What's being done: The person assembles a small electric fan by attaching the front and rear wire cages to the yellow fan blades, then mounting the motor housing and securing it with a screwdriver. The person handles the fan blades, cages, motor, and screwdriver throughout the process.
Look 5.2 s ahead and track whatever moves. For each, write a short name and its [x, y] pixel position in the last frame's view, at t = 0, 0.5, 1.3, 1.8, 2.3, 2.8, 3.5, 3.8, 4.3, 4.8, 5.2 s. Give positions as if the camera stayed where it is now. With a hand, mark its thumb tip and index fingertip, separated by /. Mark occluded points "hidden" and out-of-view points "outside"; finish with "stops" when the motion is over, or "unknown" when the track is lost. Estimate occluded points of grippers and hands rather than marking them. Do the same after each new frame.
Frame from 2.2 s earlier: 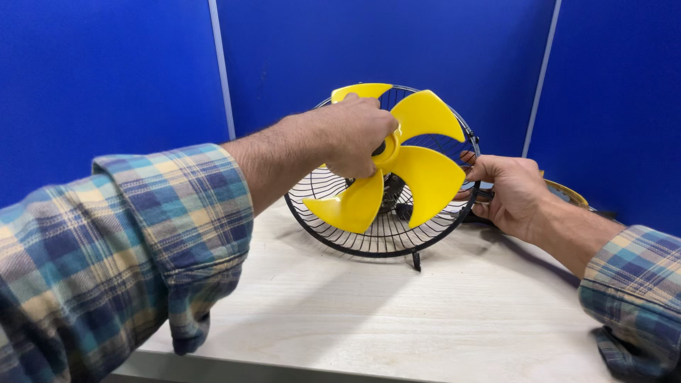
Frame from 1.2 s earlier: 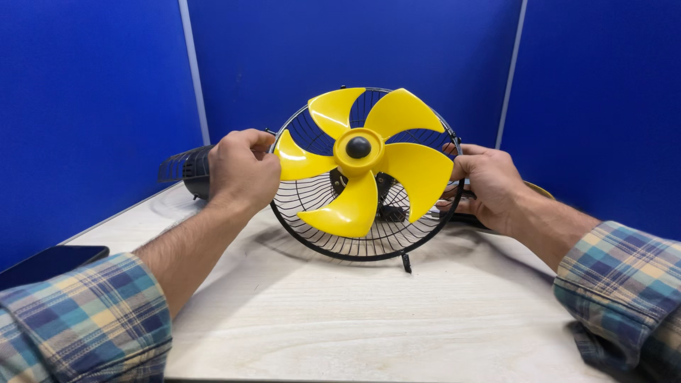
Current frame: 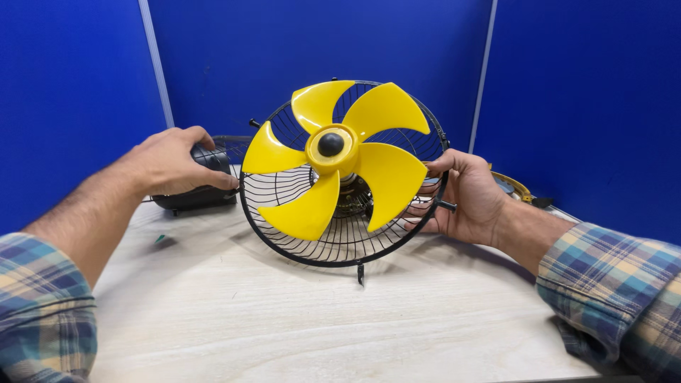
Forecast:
fan with yellow blades, rear cage and motor: [340, 172] [338, 172] [344, 183] [353, 174] [357, 169] [357, 172] [354, 173] [351, 174] [349, 175] [347, 173] [347, 167]
front wire cage with logo badge: [211, 162] [198, 171] [312, 131] [328, 149] [333, 146] [336, 150] [341, 156] [338, 161] [339, 165] [334, 163] [334, 152]
left hand: [239, 185]/[214, 147] [205, 200]/[196, 146] [325, 191]/[297, 113] [392, 239]/[362, 155] [395, 244]/[362, 143] [390, 228]/[362, 144] [369, 204]/[359, 152] [351, 229]/[323, 128] [355, 248]/[354, 146] [355, 234]/[353, 132] [313, 77]/[299, 66]
right hand: [429, 162]/[405, 167] [426, 157]/[395, 165] [444, 134]/[402, 150] [448, 130]/[403, 148] [444, 129]/[416, 154] [464, 119]/[429, 154] [460, 119]/[426, 157] [439, 131]/[417, 157] [451, 125]/[422, 157] [425, 150]/[412, 157] [443, 139]/[424, 143]

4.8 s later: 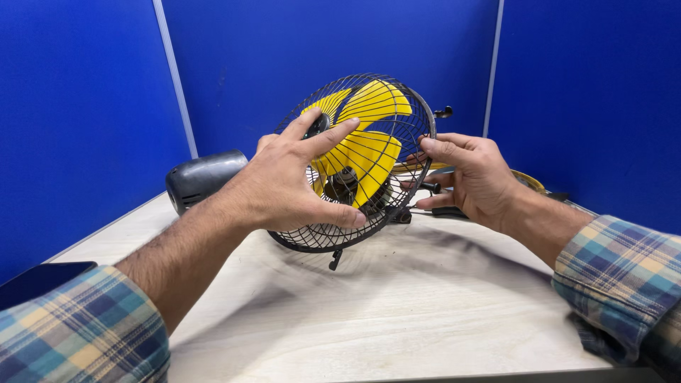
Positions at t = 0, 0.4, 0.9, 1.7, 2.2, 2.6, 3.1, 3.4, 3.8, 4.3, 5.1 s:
fan with yellow blades, rear cage and motor: [349, 166] [349, 160] [352, 151] [381, 167] [383, 178] [388, 175] [377, 170] [372, 173] [374, 172] [374, 180] [374, 178]
front wire cage with logo badge: [338, 153] [338, 144] [345, 134] [388, 153] [391, 163] [398, 159] [380, 154] [373, 157] stops
left hand: [360, 226]/[354, 125] [313, 71]/[299, 61] [340, 50]/[337, 60] [308, 71]/[307, 91] [279, 88]/[286, 99] [264, 160]/[275, 156] [267, 162]/[283, 161] [267, 170]/[289, 171] [264, 167]/[285, 162] [257, 143]/[253, 136] [345, 116]/[295, 125]
right hand: [426, 140]/[413, 149] [444, 129]/[426, 134] [454, 125]/[443, 134] [466, 108]/[451, 118] [459, 110]/[444, 123] [470, 112]/[444, 130] [464, 114]/[453, 124] [461, 113]/[456, 119] [469, 109]/[453, 102] [459, 112]/[449, 96] [459, 112]/[457, 92]

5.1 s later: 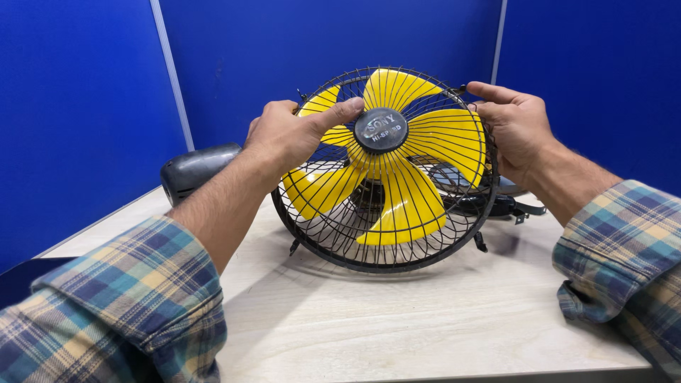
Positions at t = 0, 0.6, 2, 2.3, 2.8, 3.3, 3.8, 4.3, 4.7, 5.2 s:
fan with yellow blades, rear cage and motor: [383, 171] [385, 170] [380, 169] [354, 161] [362, 156] [371, 155] [376, 155] [358, 148] [360, 143] [352, 154]
front wire cage with logo badge: [383, 155] [387, 155] [380, 154] [342, 138] [351, 136] [366, 129] [377, 130] [355, 118] [360, 116] [351, 123]
left hand: [357, 107]/[302, 116] [360, 104]/[312, 110] [346, 110]/[313, 128] [301, 117]/[270, 152] [305, 119]/[260, 157] [297, 121]/[276, 151] [324, 118]/[279, 127] [327, 121]/[271, 152] [363, 156]/[296, 109] [264, 87]/[265, 132]
right hand: [471, 104]/[468, 84] [472, 105]/[469, 87] [488, 127]/[465, 142] [466, 133]/[446, 125] [457, 135]/[458, 123] [468, 135]/[461, 130] [471, 147]/[460, 138] [435, 150]/[425, 147] [439, 146]/[438, 143] [434, 151]/[439, 144]

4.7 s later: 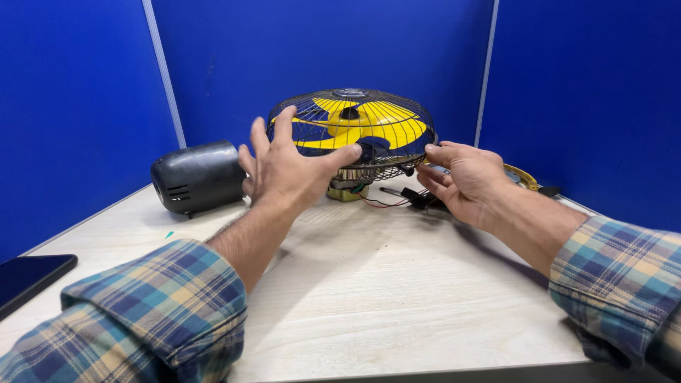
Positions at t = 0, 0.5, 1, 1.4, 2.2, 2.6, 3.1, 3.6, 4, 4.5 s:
fan with yellow blades, rear cage and motor: [351, 144] [344, 155] [355, 150] [354, 153] [357, 146] [360, 147] [362, 147] [356, 151] [370, 142] [358, 135]
front wire cage with logo badge: [351, 117] [343, 124] [356, 122] [354, 122] [357, 118] [361, 121] [365, 122] [356, 126] [373, 118] [352, 114]
left hand: [354, 157]/[288, 111] [255, 89]/[257, 134] [306, 122]/[298, 138] [313, 122]/[285, 138] [310, 124]/[282, 136] [310, 129]/[314, 136] [326, 135]/[285, 137] [319, 134]/[281, 146] [335, 153]/[297, 145] [301, 123]/[309, 134]
right hand: [429, 147]/[428, 144] [425, 152]/[430, 145] [442, 150]/[447, 140] [445, 144]/[443, 148] [467, 127]/[464, 124] [448, 136]/[439, 140] [457, 150]/[447, 159] [450, 142]/[441, 166] [441, 127]/[419, 140] [424, 146]/[465, 99]

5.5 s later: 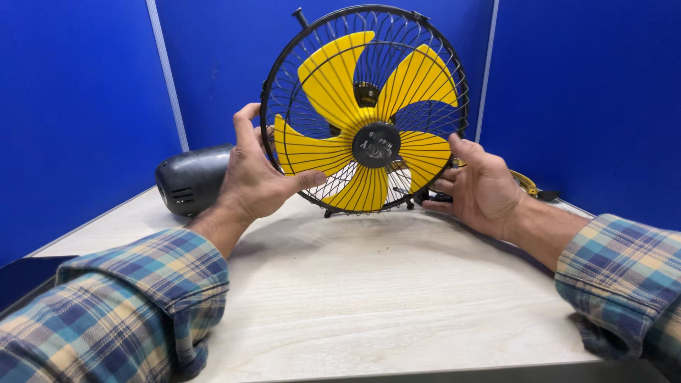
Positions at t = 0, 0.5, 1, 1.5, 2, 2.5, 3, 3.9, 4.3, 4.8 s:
fan with yellow blades, rear cage and motor: [365, 114] [355, 121] [339, 134] [333, 159] [340, 180] [331, 175] [339, 171] stops
front wire cage with logo badge: [370, 128] [344, 143] [309, 155] [317, 191] [332, 224] [327, 220] [337, 217] stops
black plastic motor housing: [194, 181] [194, 181] [194, 181] [194, 181] [194, 181] [194, 181] [194, 181] [209, 80] [250, 71] [229, 88]
small black capacitor with wires: [431, 188] [431, 188] [431, 188] [431, 188] [431, 188] [431, 188] [431, 188] [431, 188] [445, 198] [464, 160]
left hand: [323, 173]/[271, 106] [294, 182]/[254, 121] [223, 93]/[260, 130] [230, 115]/[281, 127] [242, 160]/[250, 166] [242, 159]/[246, 164] [199, 135]/[196, 122] [163, 74]/[181, 74] [170, 67]/[245, 77] [157, 63]/[240, 51]
right hand: [449, 136]/[425, 140] [424, 156]/[434, 151] [381, 206]/[405, 190] [375, 233]/[379, 225] [382, 213]/[386, 213] [393, 189]/[393, 189] [414, 159]/[413, 157] [469, 224]/[454, 177] [426, 227]/[428, 205] [447, 178]/[443, 161]

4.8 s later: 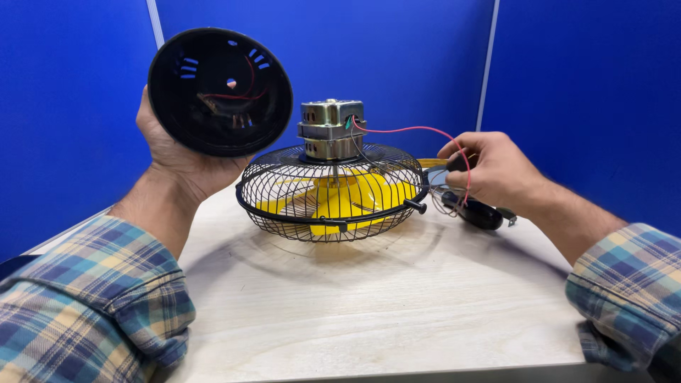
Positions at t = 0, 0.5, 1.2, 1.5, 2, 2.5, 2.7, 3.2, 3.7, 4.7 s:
black plastic motor housing: [219, 93] [244, 62] [305, 56] [309, 29] [336, 32] [348, 41] [349, 47] [344, 29] [334, 49] [327, 76]
small black capacitor with wires: [460, 162] [482, 153] [436, 87] [430, 32] hidden hidden hidden hidden hidden hidden
left hand: [155, 69]/[237, 56] [178, 65]/[248, 86] [235, 31]/[270, 41] outside/[261, 0] outside/[304, 0] [316, 8]/[316, 6] [323, 10]/[320, 3] outside [326, 15]/[315, 8] [344, 63]/[328, 25]
right hand: [445, 180]/[441, 163] [471, 138]/[460, 120] [436, 81]/[406, 51] [426, 29]/[418, 28] [371, 42]/[374, 43] [363, 36]/[366, 45] [378, 67]/[392, 74] [354, 30]/[361, 46] [370, 81]/[366, 83] [382, 92]/[383, 78]

